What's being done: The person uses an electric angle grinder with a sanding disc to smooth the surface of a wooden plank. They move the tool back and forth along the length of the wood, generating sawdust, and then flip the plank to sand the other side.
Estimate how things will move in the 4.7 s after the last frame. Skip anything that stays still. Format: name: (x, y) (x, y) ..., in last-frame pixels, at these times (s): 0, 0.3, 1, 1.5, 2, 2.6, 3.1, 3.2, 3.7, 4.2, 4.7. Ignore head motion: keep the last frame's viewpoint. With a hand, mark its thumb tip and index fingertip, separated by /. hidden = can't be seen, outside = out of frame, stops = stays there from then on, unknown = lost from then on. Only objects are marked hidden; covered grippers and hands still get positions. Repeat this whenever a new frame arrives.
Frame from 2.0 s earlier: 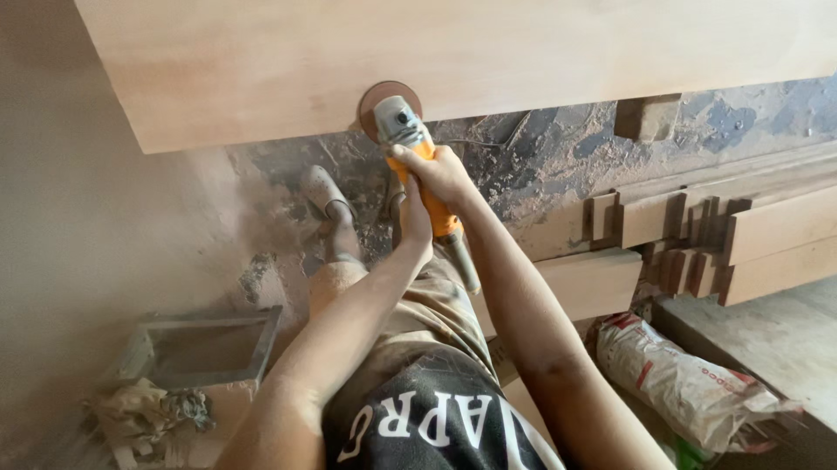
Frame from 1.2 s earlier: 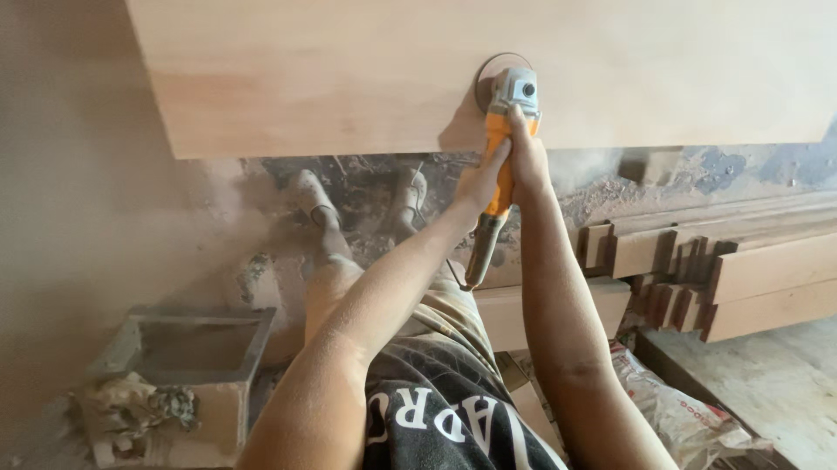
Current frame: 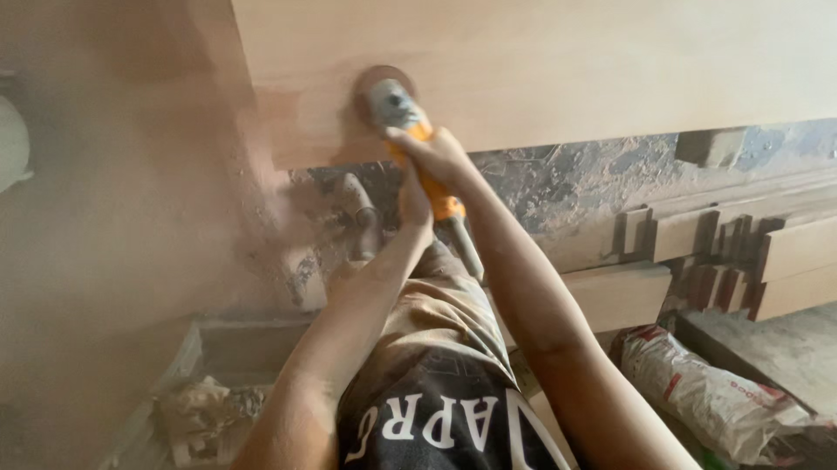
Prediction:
orange angle grinder with sanding disc: (412, 146) (508, 136) (393, 131) (315, 150) (339, 157) (398, 170) (403, 160) (392, 160) (333, 176) (329, 200) (443, 197)
left hand: (405, 158)/(424, 157) (507, 141)/(508, 169) (383, 136)/(404, 144) (312, 161)/(354, 176) (332, 167)/(361, 187) (393, 182)/(409, 196) (398, 178)/(413, 200) (388, 181)/(403, 200) (332, 195)/(359, 204) (334, 227)/(356, 217) (438, 217)/(450, 224)
right hand: (394, 136)/(408, 155) (511, 115)/(504, 140) (379, 102)/(381, 122) (290, 134)/(316, 158) (310, 141)/(331, 157) (383, 159)/(391, 172) (397, 135)/(395, 145) (382, 138)/(382, 152) (310, 163)/(326, 181) (297, 204)/(319, 210) (435, 188)/(434, 200)

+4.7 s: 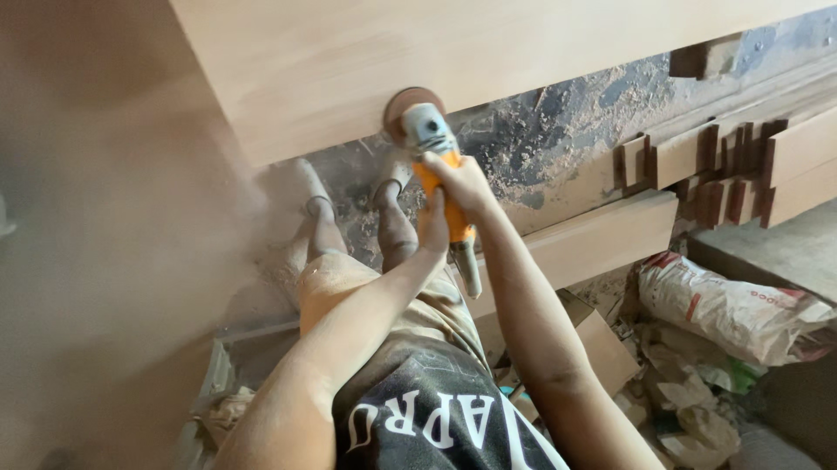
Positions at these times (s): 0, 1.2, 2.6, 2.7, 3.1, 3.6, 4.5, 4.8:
orange angle grinder with sanding disc: (438, 167) (418, 140) (431, 139) (468, 133) (552, 105) (465, 116) (308, 135) (341, 133)
left hand: (436, 189)/(450, 194) (419, 159)/(432, 169) (426, 163)/(437, 160) (460, 156)/(471, 164) (550, 125)/(540, 153) (465, 137)/(471, 154) (308, 166)/(330, 152) (340, 169)/(359, 160)
right hand: (429, 159)/(429, 172) (408, 120)/(404, 138) (421, 128)/(427, 145) (459, 122)/(460, 138) (573, 74)/(543, 94) (467, 94)/(456, 115) (273, 136)/(307, 148) (326, 156)/(340, 147)

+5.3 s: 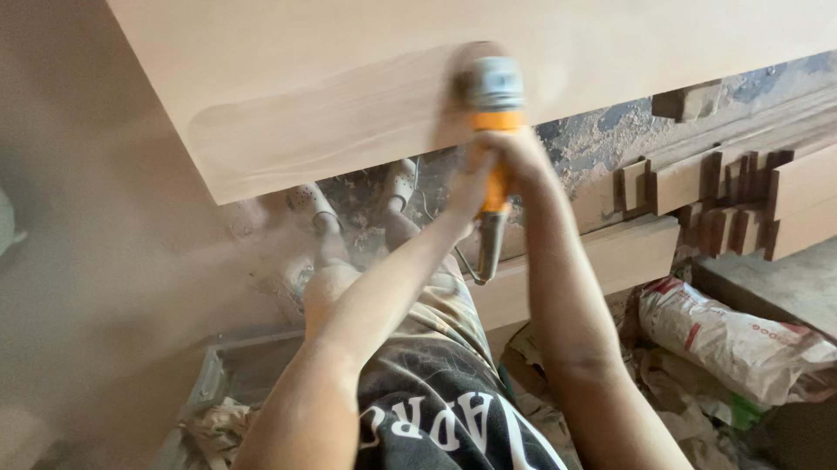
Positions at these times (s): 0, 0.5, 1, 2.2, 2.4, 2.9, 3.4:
orange angle grinder with sanding disc: (496, 132) (496, 122) (305, 135) (467, 137) (598, 123) (568, 137) (336, 167)
left hand: (490, 152)/(487, 165) (494, 148)/(491, 172) (304, 161)/(347, 176) (456, 160)/(463, 175) (592, 148)/(578, 175) (559, 160)/(557, 183) (337, 196)/(365, 182)
right hand: (481, 140)/(483, 133) (481, 129)/(478, 121) (283, 154)/(295, 145) (453, 150)/(458, 140) (591, 122)/(586, 116) (561, 149)/(559, 140) (321, 196)/(338, 180)

